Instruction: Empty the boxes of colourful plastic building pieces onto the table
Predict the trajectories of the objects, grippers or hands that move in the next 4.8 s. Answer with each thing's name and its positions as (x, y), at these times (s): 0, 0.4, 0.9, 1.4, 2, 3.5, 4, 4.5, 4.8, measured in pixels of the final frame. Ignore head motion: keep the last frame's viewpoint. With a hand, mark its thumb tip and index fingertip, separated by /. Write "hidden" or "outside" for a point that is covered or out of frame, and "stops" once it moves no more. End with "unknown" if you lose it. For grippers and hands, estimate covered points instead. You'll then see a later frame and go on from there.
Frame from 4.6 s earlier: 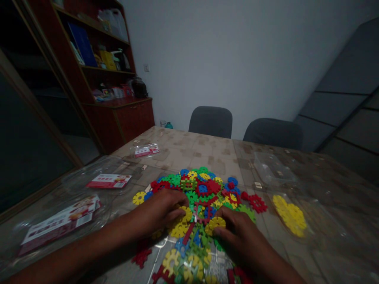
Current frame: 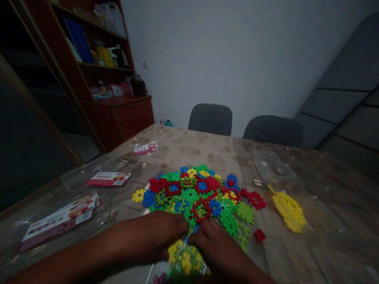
green snowflake disc: hidden hidden hidden hidden hidden hidden (210, 232) (210, 230) (205, 250)
red square frame piece: (201, 210) (201, 210) (201, 210) (201, 210) (214, 205) (228, 205) stops
left hand: (165, 258)/(180, 243) (168, 226)/(177, 228) (155, 218)/(166, 223) unknown
right hand: (195, 266)/(190, 246) (200, 263)/(192, 244) (189, 268)/(183, 250) (185, 260)/(181, 243) (205, 235)/(202, 239) unknown

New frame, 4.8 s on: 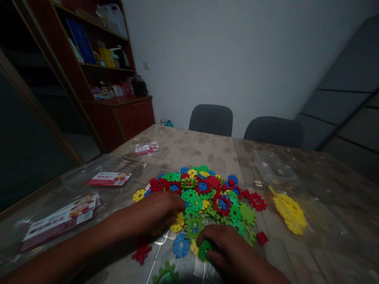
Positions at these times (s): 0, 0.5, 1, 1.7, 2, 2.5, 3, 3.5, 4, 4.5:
yellow snowflake disc: (195, 247) (195, 247) (201, 238) (202, 245) (203, 249) (204, 252) (202, 246) (199, 236) (257, 188) (287, 197)
small bunch of yellow snowflake discs: (177, 223) (176, 226) (175, 228) (173, 232) (177, 228) (183, 221) (186, 220) (193, 229) (253, 185) (285, 195)
green snowflake disc: (205, 251) (202, 255) (215, 244) hidden hidden hidden hidden hidden (231, 247) (231, 247)
right hand: (211, 256)/(199, 248) (204, 270)/(194, 239) (218, 241)/(208, 250) (209, 269)/(203, 238) (214, 267)/(207, 242) (219, 262)/(208, 247) (210, 255)/(203, 241) (201, 244)/(196, 228) (259, 193)/(258, 191) (294, 190)/(288, 188)

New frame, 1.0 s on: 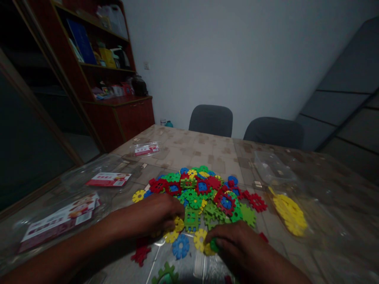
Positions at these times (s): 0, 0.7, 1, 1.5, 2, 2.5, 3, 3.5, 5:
yellow snowflake disc: (201, 240) (202, 246) (203, 250) (204, 253) (202, 247) (199, 238) (257, 189) (287, 198) hidden
small bunch of yellow snowflake discs: (174, 230) (172, 233) (177, 230) (183, 222) (186, 221) (193, 230) (253, 186) (285, 196) hidden
green snowflake disc: (214, 245) hidden hidden hidden hidden hidden (230, 248) stops
right hand: (218, 242)/(208, 251) (209, 271)/(203, 239) (214, 269)/(206, 243) (219, 264)/(208, 249) (209, 257)/(203, 243) (201, 246)/(196, 230) (259, 194)/(258, 192) (294, 191)/(287, 189) (221, 206)/(214, 196)

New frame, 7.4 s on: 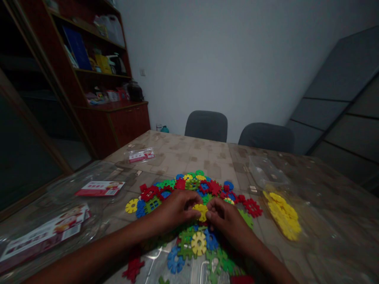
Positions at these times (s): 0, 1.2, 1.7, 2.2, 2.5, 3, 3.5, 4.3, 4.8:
yellow snowflake disc: (201, 212) (199, 218) (249, 187) (266, 195) (276, 201) hidden hidden hidden hidden
left hand: (198, 214)/(200, 210) (191, 196)/(192, 201) (187, 191)/(188, 195) (184, 204)/(192, 202) (169, 233)/(186, 214) (177, 212)/(178, 213) (173, 230)/(181, 220) (174, 248)/(190, 231) (180, 227)/(184, 226)
right hand: (206, 213)/(207, 215) (206, 221)/(207, 222) (255, 193)/(258, 196) (260, 204)/(256, 203) (228, 232)/(226, 225) (227, 199)/(224, 200) (215, 221)/(208, 208) (211, 217)/(207, 202) (225, 213)/(227, 224)

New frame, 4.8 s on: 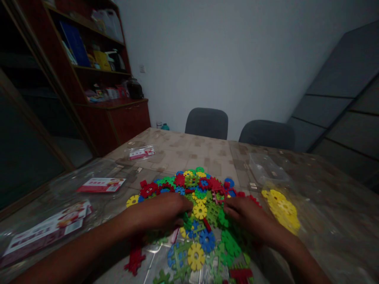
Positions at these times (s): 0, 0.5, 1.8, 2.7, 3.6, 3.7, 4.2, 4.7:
small bunch of green snowflake discs: hidden (186, 213) (187, 214) (202, 215) (233, 198) (235, 199) (279, 196) (312, 198)
left hand: (180, 223)/(184, 222) (181, 220)/(183, 216) (182, 215)/(185, 214) (194, 216)/(191, 209) (191, 202)/(188, 203) (190, 202)/(188, 203) (186, 210)/(186, 210) (187, 213)/(188, 211)
right hand: (225, 209)/(226, 220) (240, 256)/(225, 228) (238, 241)/(226, 227) (202, 215)/(201, 213) (234, 195)/(236, 200) (237, 195)/(240, 201) (279, 196)/(280, 200) (311, 193)/(317, 203)

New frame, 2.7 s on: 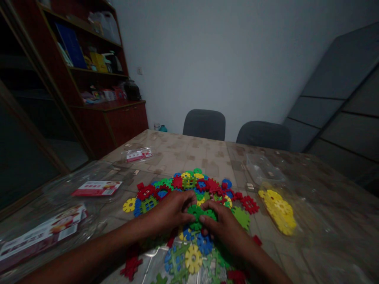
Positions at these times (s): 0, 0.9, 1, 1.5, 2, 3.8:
small bunch of green snowflake discs: (199, 217) (229, 199) (232, 200) (274, 196) (306, 197) (257, 172)
left hand: (191, 218)/(189, 211) (188, 204)/(186, 204) (188, 204)/(186, 205) (183, 213)/(184, 212) (184, 215)/(186, 213) (189, 226)/(198, 226)
right hand: (199, 217)/(199, 215) (231, 196)/(233, 201) (234, 196)/(236, 202) (274, 196)/(276, 200) (305, 193)/(311, 202) (233, 257)/(217, 232)

